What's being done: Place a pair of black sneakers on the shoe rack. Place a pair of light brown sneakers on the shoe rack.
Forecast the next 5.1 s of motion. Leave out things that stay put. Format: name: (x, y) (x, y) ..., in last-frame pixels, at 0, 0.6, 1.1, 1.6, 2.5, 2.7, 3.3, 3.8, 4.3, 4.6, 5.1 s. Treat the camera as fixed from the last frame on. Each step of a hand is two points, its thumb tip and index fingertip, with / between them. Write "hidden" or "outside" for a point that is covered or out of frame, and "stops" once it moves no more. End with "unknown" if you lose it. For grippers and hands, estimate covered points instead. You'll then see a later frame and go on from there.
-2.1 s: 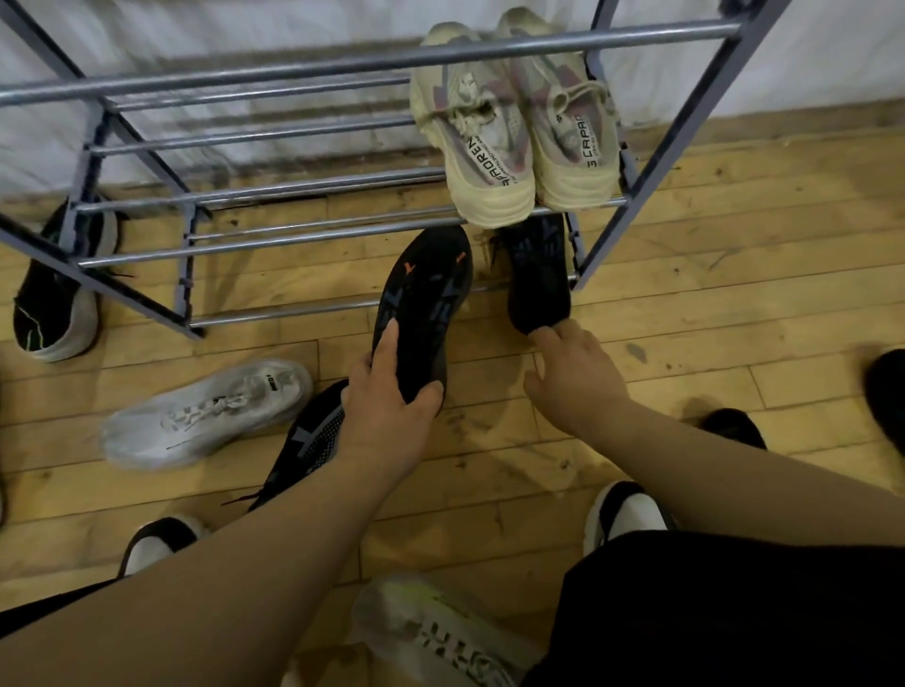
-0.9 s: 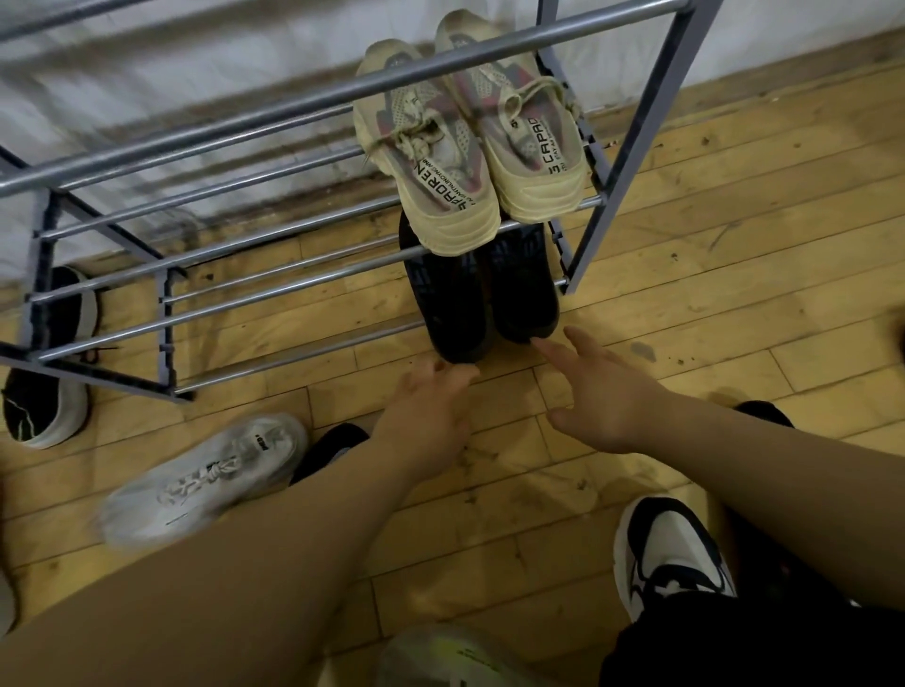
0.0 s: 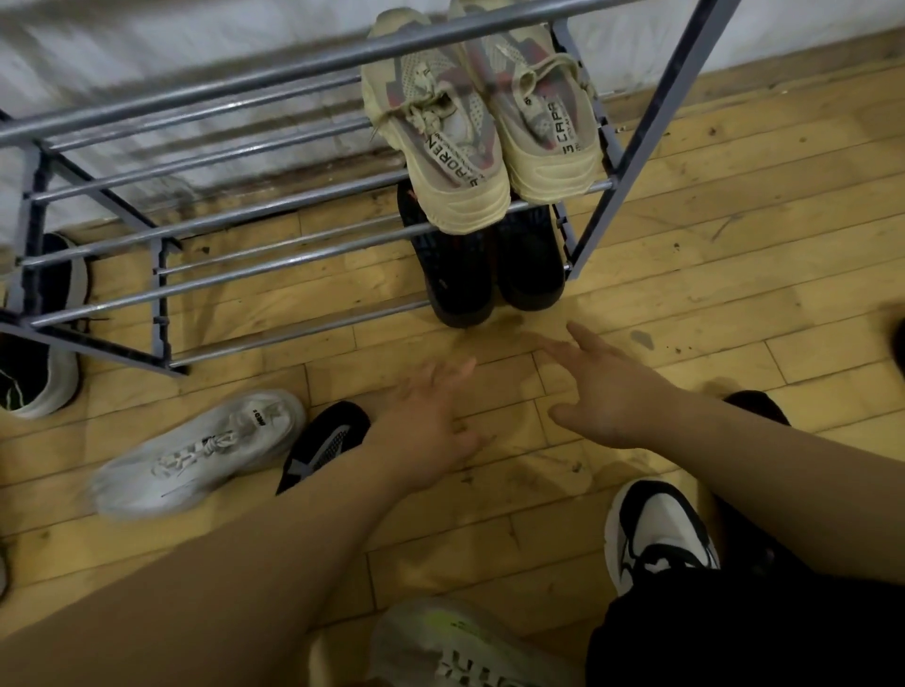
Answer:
light brown sneaker with green stripe: (467, 652) (467, 652) (492, 519) hidden hidden hidden hidden hidden outside outside hidden
left hand: (493, 429)/(471, 351) (410, 601)/(431, 546) (390, 436)/(407, 424) unknown
right hand: (549, 409)/(539, 332) (500, 624)/(472, 575) (475, 457)/(432, 427) unknown

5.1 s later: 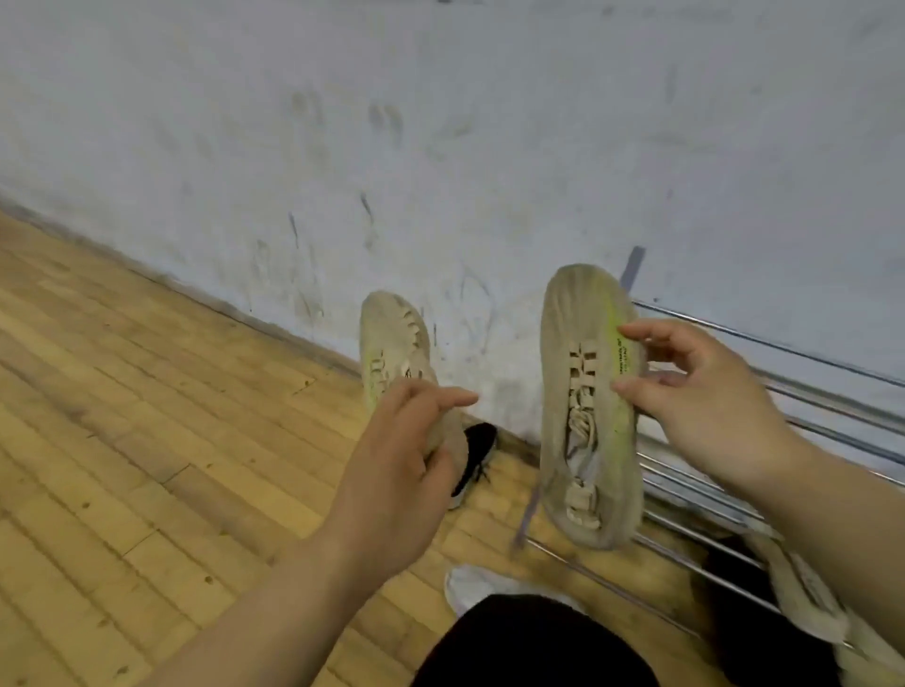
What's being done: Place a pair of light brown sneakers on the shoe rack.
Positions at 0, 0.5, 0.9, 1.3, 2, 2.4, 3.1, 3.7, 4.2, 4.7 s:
light brown sneaker with green stripe: (590, 407) outside outside outside outside outside outside outside outside outside
light brown sneaker with round logo: (403, 375) (827, 310) (845, 366) (810, 380) (804, 388) (782, 391) (881, 494) (864, 560) (804, 495) (779, 485)
left hand: (439, 452)/(479, 402) (835, 388)/outside (868, 414)/outside (883, 427)/(826, 372) (884, 423)/(826, 372) (825, 419)/(806, 376) outside (900, 619)/(902, 558) (838, 543)/(837, 494) (832, 540)/(798, 483)
right hand: (612, 377)/(618, 329) outside outside outside outside outside outside outside outside (898, 558)/outside

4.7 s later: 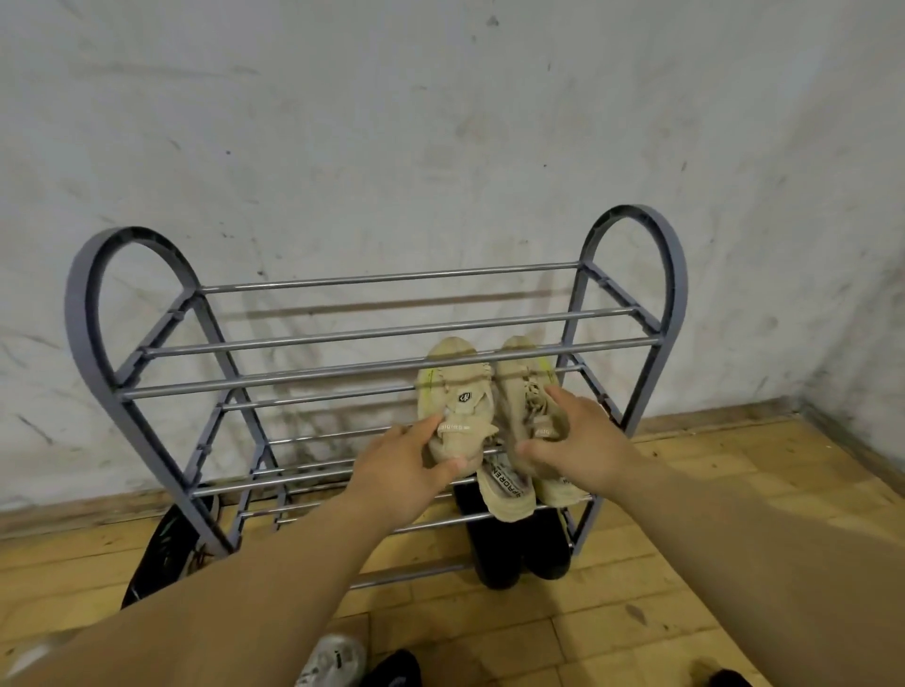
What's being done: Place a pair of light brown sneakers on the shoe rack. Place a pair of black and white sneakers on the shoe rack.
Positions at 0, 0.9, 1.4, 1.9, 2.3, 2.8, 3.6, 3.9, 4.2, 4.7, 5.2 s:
light brown sneaker with green stripe: (532, 401) (556, 384) (569, 385) stops
light brown sneaker with round logo: (457, 401) (483, 398) (508, 391) (510, 391) (494, 383) stops
black and white patterned sneaker: (392, 671) (392, 671) (392, 671) (392, 671) (392, 671) outside (455, 495) (897, 584) outside outside (864, 623)
left hand: (465, 456)/(442, 406) (523, 463)/(484, 398) (541, 447)/(508, 391) (465, 518)/(455, 444) outside/(289, 628) outside (391, 631)/(407, 463) outside outside outside/(875, 658) outside/(872, 619)
right hand: (513, 441)/(544, 380) (566, 433)/(577, 384) (576, 431)/(591, 387) (511, 469)/(510, 419) (449, 678)/(429, 609) outside/(385, 639) (557, 428)/(534, 421) outside outside outside outside

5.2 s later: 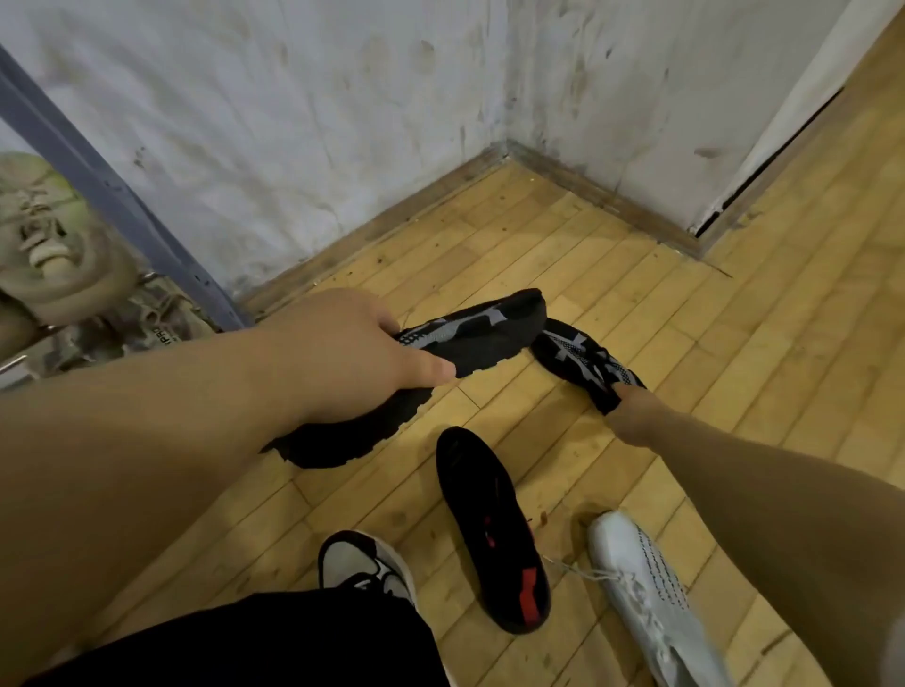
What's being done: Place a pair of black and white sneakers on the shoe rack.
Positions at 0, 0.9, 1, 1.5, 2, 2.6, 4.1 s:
black and white patterned sneaker: (424, 361) (349, 379) (347, 373) (241, 314) hidden hidden hidden
black and white patterned sneaker: (587, 364) (545, 373) (540, 379) (467, 429) hidden hidden hidden
left hand: (458, 367)/(411, 358) (389, 376)/(347, 370) (389, 373)/(346, 370) (277, 293)/(257, 320) unknown
right hand: (607, 412)/(617, 383) (514, 413)/(516, 376) (520, 410)/(527, 382) (501, 324)/(492, 296) unknown

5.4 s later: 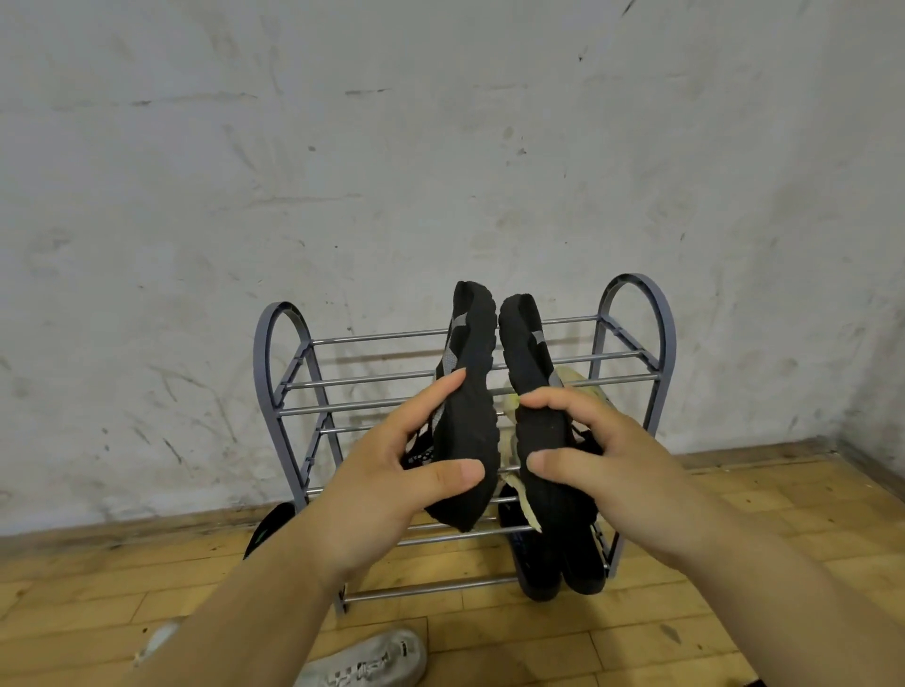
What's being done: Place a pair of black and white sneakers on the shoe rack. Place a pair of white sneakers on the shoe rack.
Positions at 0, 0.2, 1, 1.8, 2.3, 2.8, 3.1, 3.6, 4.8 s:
black and white patterned sneaker: (461, 407) (431, 464) (350, 636) (374, 539) (372, 546) stops
black and white patterned sneaker: (543, 414) (547, 476) (473, 647) (419, 531) stops
white sneaker with black tongue label: (365, 663) (365, 663) (365, 663) (365, 663) (365, 663) (312, 603) (255, 612) (203, 646) (92, 684)
left hand: (485, 474)/(468, 374) (442, 526)/(448, 428) (344, 683)/(376, 611) (397, 575)/(384, 542) (366, 636)/(372, 573) outside/(287, 643) outside/(242, 668) outside outside
right hand: (519, 457)/(518, 394) (526, 527)/(512, 466) (444, 684)/(432, 634) (403, 568)/(403, 541) (414, 592)/(410, 566) (384, 664)/(395, 620) (345, 680)/(350, 627) outside/(295, 653) outside/(236, 657)

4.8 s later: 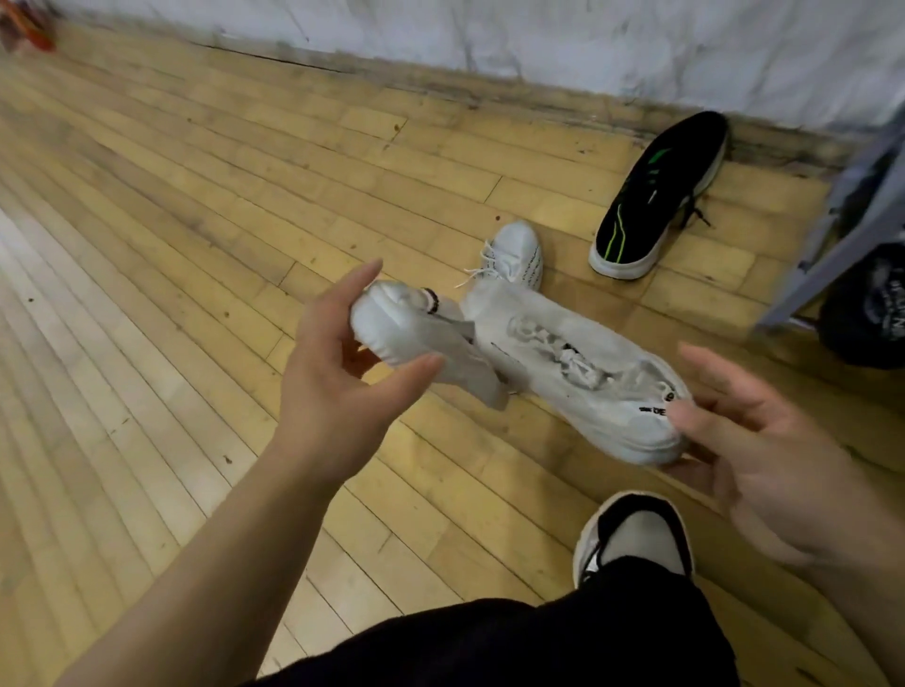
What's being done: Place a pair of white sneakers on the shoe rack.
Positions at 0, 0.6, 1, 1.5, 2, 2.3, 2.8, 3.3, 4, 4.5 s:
white sneaker with black tongue label: (573, 368) (669, 361) (805, 396) (805, 396) (805, 396) (805, 396) (805, 396) (763, 404) (830, 430) (819, 426)
white sneaker with side lettering: (424, 340) (518, 370) (657, 446) (696, 493) (727, 508) (742, 501) (866, 459) (870, 491) (864, 478) (866, 498)
left hand: (435, 361)/(376, 263) (528, 388)/(494, 259) (670, 398)/(663, 297) (741, 424)/(746, 393) (640, 547)/(654, 467) (619, 538)/(655, 453) (750, 422)/(758, 319) (735, 509)/(749, 434) (741, 482)/(679, 374) (716, 460)/(690, 379)
right hand: (656, 425)/(665, 342) (730, 418)/(755, 351) (772, 412)/(799, 306) (805, 458)/(799, 393) (847, 516)/(861, 476) (831, 572)/(859, 440) outside (857, 595)/outside (845, 585)/outside (837, 578)/outside

